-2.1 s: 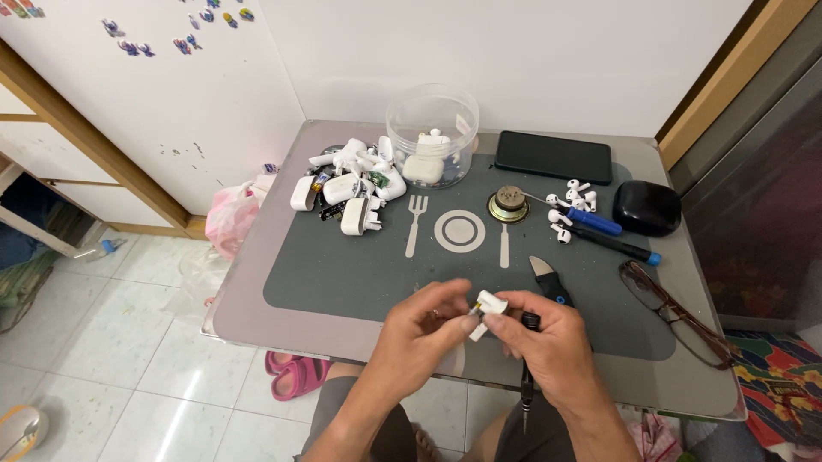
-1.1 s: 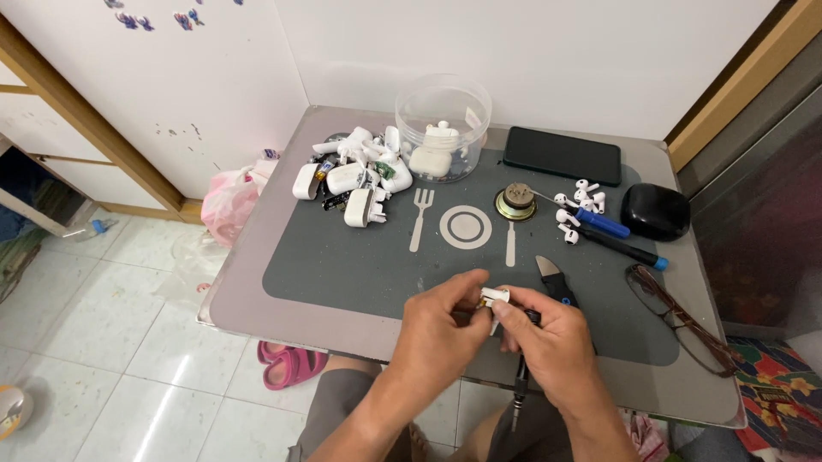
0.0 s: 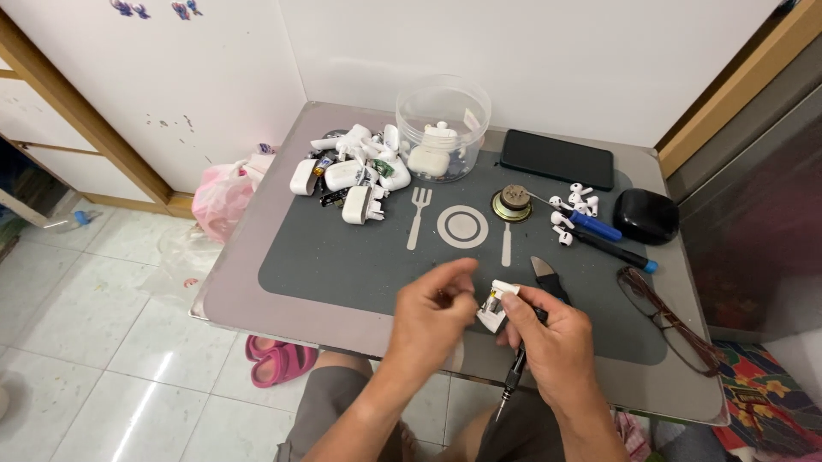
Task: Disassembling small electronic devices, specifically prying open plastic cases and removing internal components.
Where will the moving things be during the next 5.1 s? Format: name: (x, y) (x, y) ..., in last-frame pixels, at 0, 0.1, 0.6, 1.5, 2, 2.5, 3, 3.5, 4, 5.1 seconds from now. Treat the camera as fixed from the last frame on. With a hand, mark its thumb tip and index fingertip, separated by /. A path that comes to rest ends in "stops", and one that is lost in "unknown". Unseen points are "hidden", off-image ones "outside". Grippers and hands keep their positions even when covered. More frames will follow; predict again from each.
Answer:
white plastic inner case assembly: (497, 305) (495, 302) (497, 306) (515, 304) (510, 309) (497, 300) (352, 166) (393, 198) stops
black precision screwdriver: (519, 362) (517, 359) (517, 362) (539, 373) (539, 377) (537, 369) (537, 373) (538, 369) (529, 367) (514, 347)
small battery with yellow tape: (493, 302) (491, 299) (489, 300) (469, 328) (467, 334) (457, 327) (408, 282) (366, 243) (329, 209) (329, 209)
left hand: (470, 297)/(481, 265) (478, 296)/(482, 274) (487, 306)/(490, 313) (512, 324)/(510, 318) (501, 323)/(504, 312) (484, 316)/(484, 299) (352, 169)/(339, 159) (356, 195)/(362, 187) (503, 248)/(508, 253) (362, 157)/(366, 164)
right hand: (504, 295)/(500, 291) (505, 294)/(500, 290) (503, 301)/(496, 291) (534, 304)/(509, 286) (521, 317)/(507, 289) (512, 314)/(511, 284) (521, 306)/(509, 282) (553, 291)/(526, 267) (552, 298)/(513, 295) (545, 296)/(519, 280)

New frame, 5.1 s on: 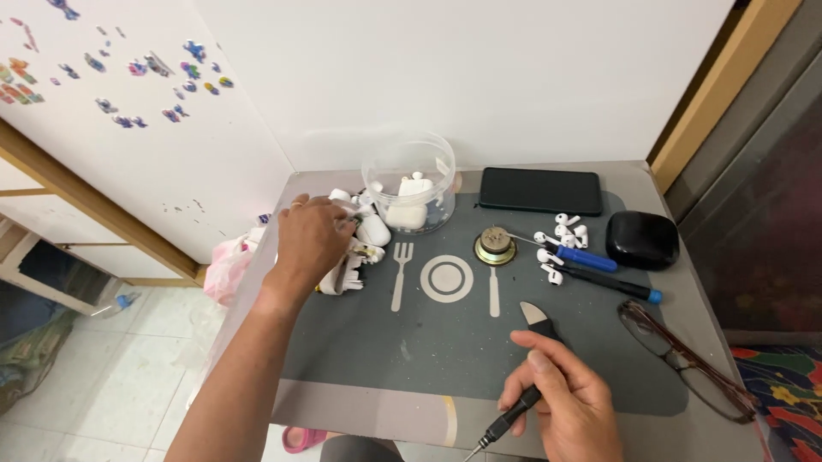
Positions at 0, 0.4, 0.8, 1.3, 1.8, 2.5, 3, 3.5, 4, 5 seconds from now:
black precision screwdriver: (514, 413) (510, 419) (510, 420) (509, 422) (508, 423) (508, 421) outside outside (504, 457) (602, 419)
white earbud charging case body: (372, 230) (366, 234) (358, 240) (347, 247) (440, 344) (447, 348) (455, 366) (443, 363) (442, 383) (420, 368)
black-handled pry knife: (541, 326) (541, 326) (541, 326) (541, 326) (541, 326) (541, 326) (541, 326) (541, 326) (541, 326) (565, 371)
white oval case lid: hidden hidden hidden hidden (457, 342) (476, 356) (468, 386) (456, 388) (466, 393) (443, 365)
white molded earbud tray insert: hidden hidden hidden hidden hidden hidden (456, 367) (445, 365) (450, 384) (426, 367)
left hand: (340, 227)/(346, 231) (392, 237)/(367, 244) (371, 223)/(365, 206) (333, 250)/(348, 238) (437, 345)/(434, 301) (453, 364)/(444, 325) (455, 379)/(465, 361) (429, 383)/(433, 360) (447, 356)/(454, 331) (395, 333)/(422, 325)
right hand: (538, 353)/(513, 334) (538, 353)/(512, 337) (538, 341)/(517, 318) (533, 357)/(516, 332) (452, 372)/(455, 369) (469, 372)/(487, 378) (520, 405)/(520, 363) (501, 392)/(504, 370) (471, 374)/(463, 366) (538, 402)/(561, 405)

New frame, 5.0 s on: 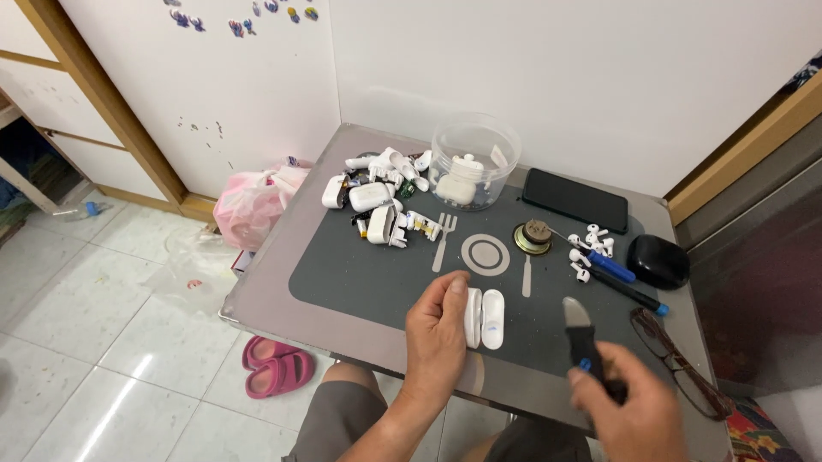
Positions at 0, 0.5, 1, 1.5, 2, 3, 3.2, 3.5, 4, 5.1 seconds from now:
black precision screwdriver: (616, 390) (530, 401) (527, 396) hidden hidden (590, 436) (585, 435) (586, 433) (549, 408) (546, 406)
white earbud charging case body: (471, 317) (465, 316) (483, 316) (459, 303) (438, 291) (420, 288) stops
black-handled pry knife: (584, 349) (492, 362) (497, 362) (507, 356) (541, 337) (553, 349) (548, 347) (565, 345) (530, 325) (551, 323)
white oval case lid: (493, 318) (489, 312) (501, 318) (507, 316) (513, 314) (521, 334) (523, 332) (519, 310) (507, 319) (512, 318)
white molded earbud tray insert: (477, 317) (471, 315) (492, 311) (512, 308) (531, 304) (531, 317) (531, 317) hidden hidden (493, 323)
left hand: (457, 281)/(476, 282) (449, 279)/(477, 292) (475, 287)/(490, 299) (499, 287)/(490, 304) (443, 252)/(455, 268) (513, 325)/(522, 286) (524, 341)/(530, 290) (523, 331)/(529, 290) (504, 304)/(507, 289) (482, 303)/(503, 306)
right hand: (561, 369)/(580, 375) (496, 375)/(475, 370) (496, 374)/(519, 405) (504, 362)/(519, 384) (541, 349)/(535, 366) (555, 351)/(540, 335) (553, 347)/(533, 336) (571, 348)/(554, 346) (507, 335)/(507, 340) (524, 331)/(522, 338)

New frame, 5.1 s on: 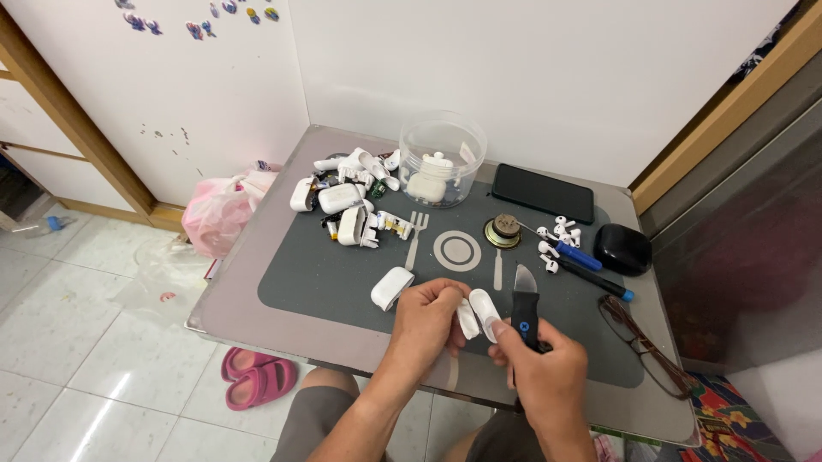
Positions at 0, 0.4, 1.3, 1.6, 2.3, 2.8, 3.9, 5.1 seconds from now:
black precision screwdriver: (521, 398) (541, 411) (535, 406) (532, 405) (494, 401) (487, 408) (479, 399) (550, 425)
black-handled pry knife: (524, 316) (542, 321) (530, 336) (500, 361) (471, 360) (468, 361) (465, 354) (552, 339)
white oval case lid: (485, 313) (509, 318) (476, 313) (468, 314) (445, 316) (442, 317) (452, 320) hidden
white molded earbud tray insert: (467, 318) (472, 323) (382, 192) stops
white inner lid liner: hidden hidden (474, 313) (467, 314) (444, 316) (441, 317) (451, 320) (486, 312)
left hand: (454, 299)/(476, 302) (463, 291)/(473, 294) (478, 291)/(485, 280) (462, 284)/(480, 282) (435, 269)/(458, 292) (434, 270)/(453, 291) (455, 279)/(468, 292) (461, 261)/(471, 246)
right hand: (497, 325)/(496, 332) (515, 331)/(512, 346) (527, 341)/(515, 365) (500, 372)/(482, 398) (469, 374)/(466, 387) (464, 378)/(464, 360) (462, 373)/(461, 356) (551, 332)/(529, 318)

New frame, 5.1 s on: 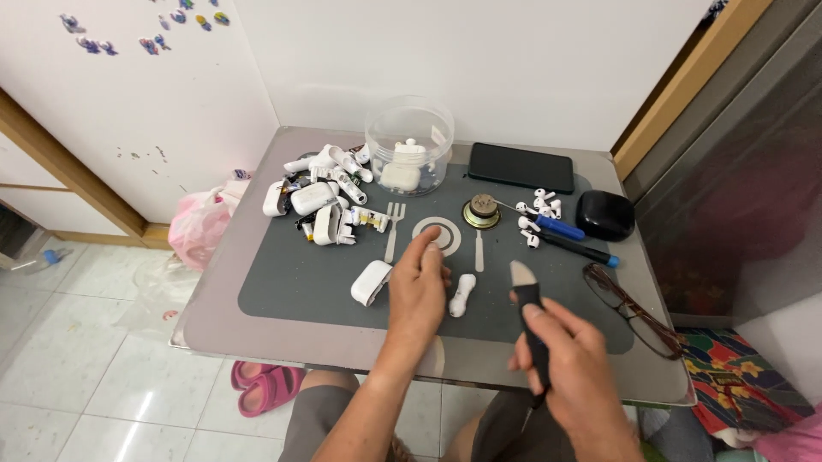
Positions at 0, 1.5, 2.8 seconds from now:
black precision screwdriver: (534, 400) (517, 377) (522, 373)
black-handled pry knife: (530, 314) (505, 289) (563, 292)
left hand: (432, 247)/(443, 231) (481, 302)/(483, 286) (467, 282)/(463, 276)
right hand: (527, 308)/(507, 296) (486, 299)/(481, 314) (543, 297)/(527, 297)

